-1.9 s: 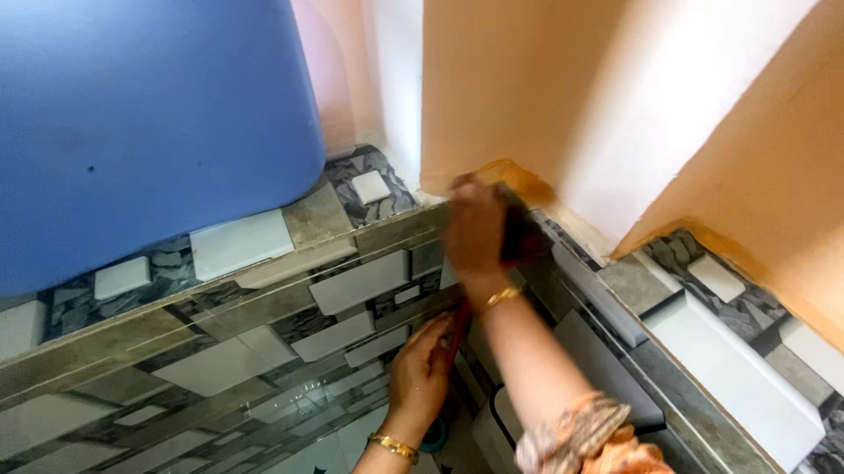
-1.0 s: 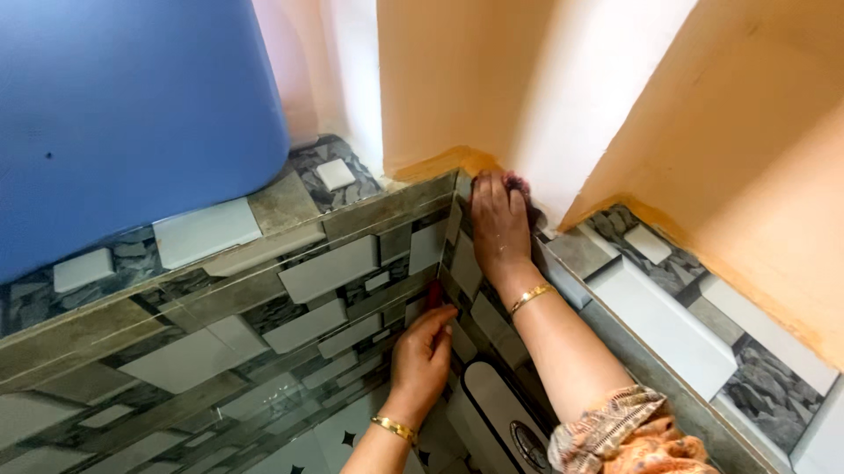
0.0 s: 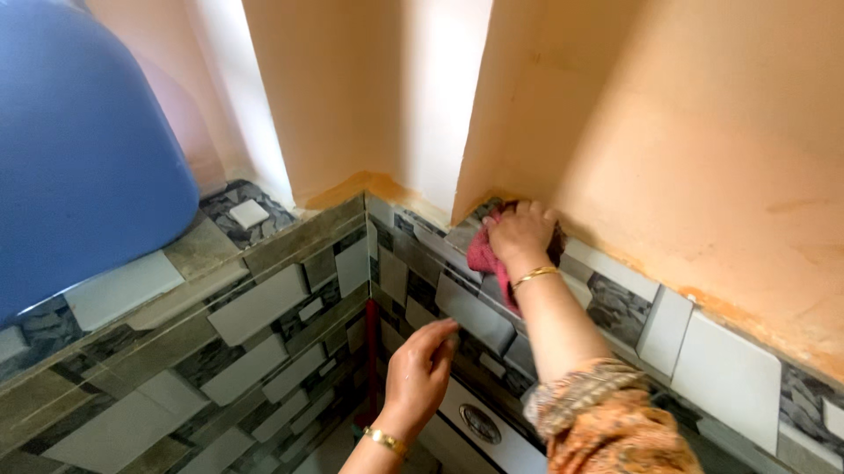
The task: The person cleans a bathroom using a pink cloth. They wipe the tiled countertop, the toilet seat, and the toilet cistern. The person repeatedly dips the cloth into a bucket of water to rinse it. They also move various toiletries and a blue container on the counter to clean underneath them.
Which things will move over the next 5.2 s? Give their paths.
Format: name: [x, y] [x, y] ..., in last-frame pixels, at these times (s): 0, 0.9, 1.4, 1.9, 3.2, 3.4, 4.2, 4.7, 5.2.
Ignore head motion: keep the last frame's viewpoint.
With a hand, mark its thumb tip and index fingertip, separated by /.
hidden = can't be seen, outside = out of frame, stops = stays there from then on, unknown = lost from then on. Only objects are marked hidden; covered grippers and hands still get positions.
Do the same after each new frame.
pink cloth: [498, 248] [608, 290] [560, 246] outside [538, 290] [473, 331] [386, 230] [504, 359] [577, 400]
left hand: [450, 338]/[454, 322] [617, 340]/[617, 308] [578, 273]/[562, 248] outside [512, 307]/[510, 284] [469, 325]/[466, 321] [384, 238]/[377, 222] [472, 389]/[484, 354] [533, 419]/[542, 410]
right hand: [490, 221]/[509, 209] [615, 290]/[635, 275] [584, 280]/[599, 259] outside [523, 352]/[521, 338] [500, 374]/[490, 362] [399, 276]/[389, 249] [520, 383]/[498, 358] [573, 411]/[556, 381]

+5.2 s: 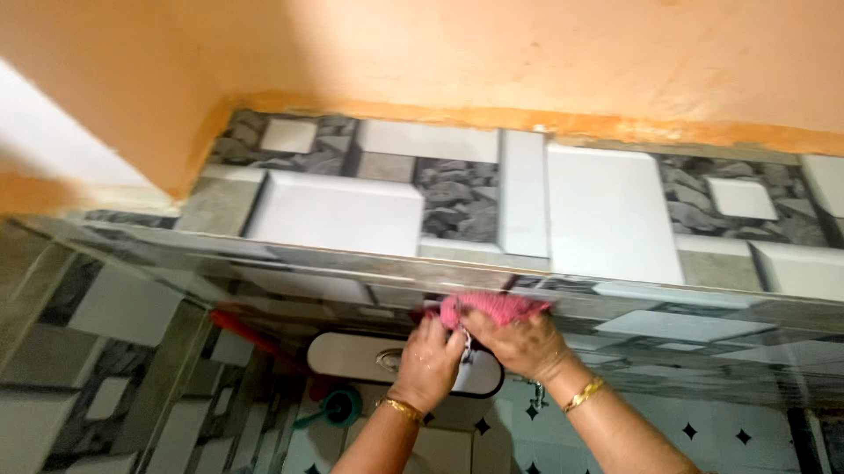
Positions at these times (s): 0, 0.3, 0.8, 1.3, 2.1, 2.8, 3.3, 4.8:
pink cloth: [485, 309] [514, 328] [692, 323] outside outside outside outside outside
left hand: [453, 351]/[458, 336] [487, 361]/[496, 341] [669, 355]/[677, 336] [838, 354]/outside outside outside outside outside
right hand: [486, 327]/[454, 311] [540, 357]/[516, 335] [685, 333]/[687, 321] [839, 339]/outside outside outside outside outside

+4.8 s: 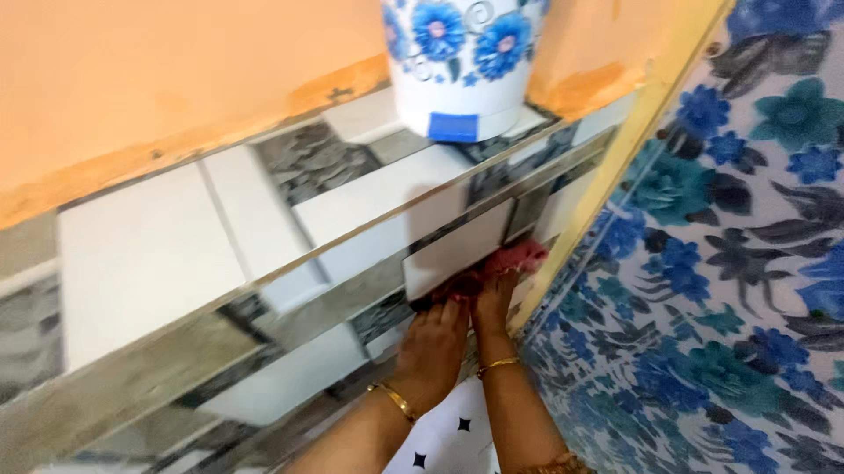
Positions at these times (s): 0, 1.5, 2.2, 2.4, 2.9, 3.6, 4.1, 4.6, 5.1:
pink cloth: [491, 270] outside hidden hidden hidden outside outside outside outside
left hand: [454, 336]/[462, 298] outside unknown
right hand: [483, 274]/[505, 259] outside unknown

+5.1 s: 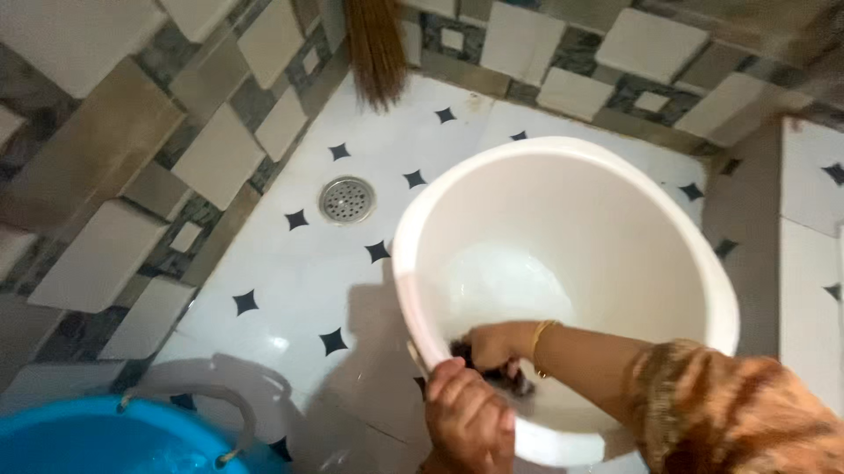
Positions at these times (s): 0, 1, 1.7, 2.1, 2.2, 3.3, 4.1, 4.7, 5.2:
pink cloth: [493, 366] [584, 281] [836, 287] hidden hidden hidden hidden hidden hidden
white plastic bucket: [564, 300] [533, 291] [533, 291] hidden hidden hidden hidden hidden hidden
left hand: [508, 408]/[501, 411] [579, 265]/[562, 261] [798, 247]/[739, 231] unknown
right hand: [471, 377]/[460, 366] [589, 276]/[565, 275] outside unknown

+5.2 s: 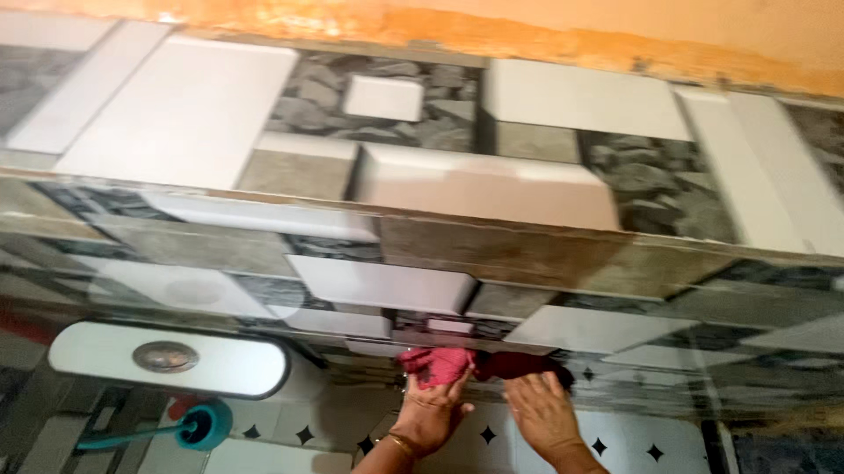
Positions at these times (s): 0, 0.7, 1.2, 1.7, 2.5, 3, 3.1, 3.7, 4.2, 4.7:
pink cloth: [481, 366] [611, 350] [760, 325] [750, 369] outside outside outside outside outside outside
left hand: [472, 407]/[468, 361] [602, 391]/[619, 354] [732, 374]/[780, 341] [720, 403]/[774, 374] outside outside outside outside outside outside
right hand: [509, 397]/[510, 380] [607, 360]/[640, 342] [734, 355]/[783, 342] [730, 396]/[756, 390] outside outside outside outside outside outside

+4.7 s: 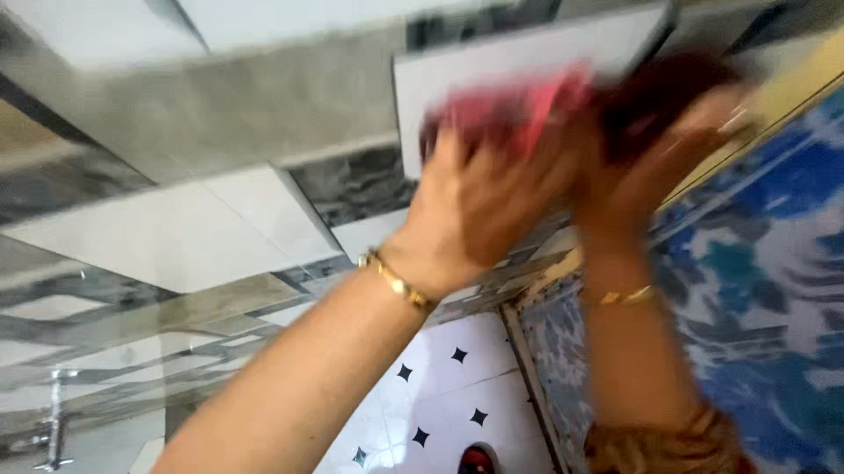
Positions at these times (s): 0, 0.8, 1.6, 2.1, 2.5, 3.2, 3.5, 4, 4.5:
pink cloth: [580, 112] [126, 256] hidden hidden outside outside hidden hidden outside
left hand: [529, 188]/[570, 148] outside unknown
right hand: [576, 141]/[700, 112] [189, 258]/[299, 247] unknown

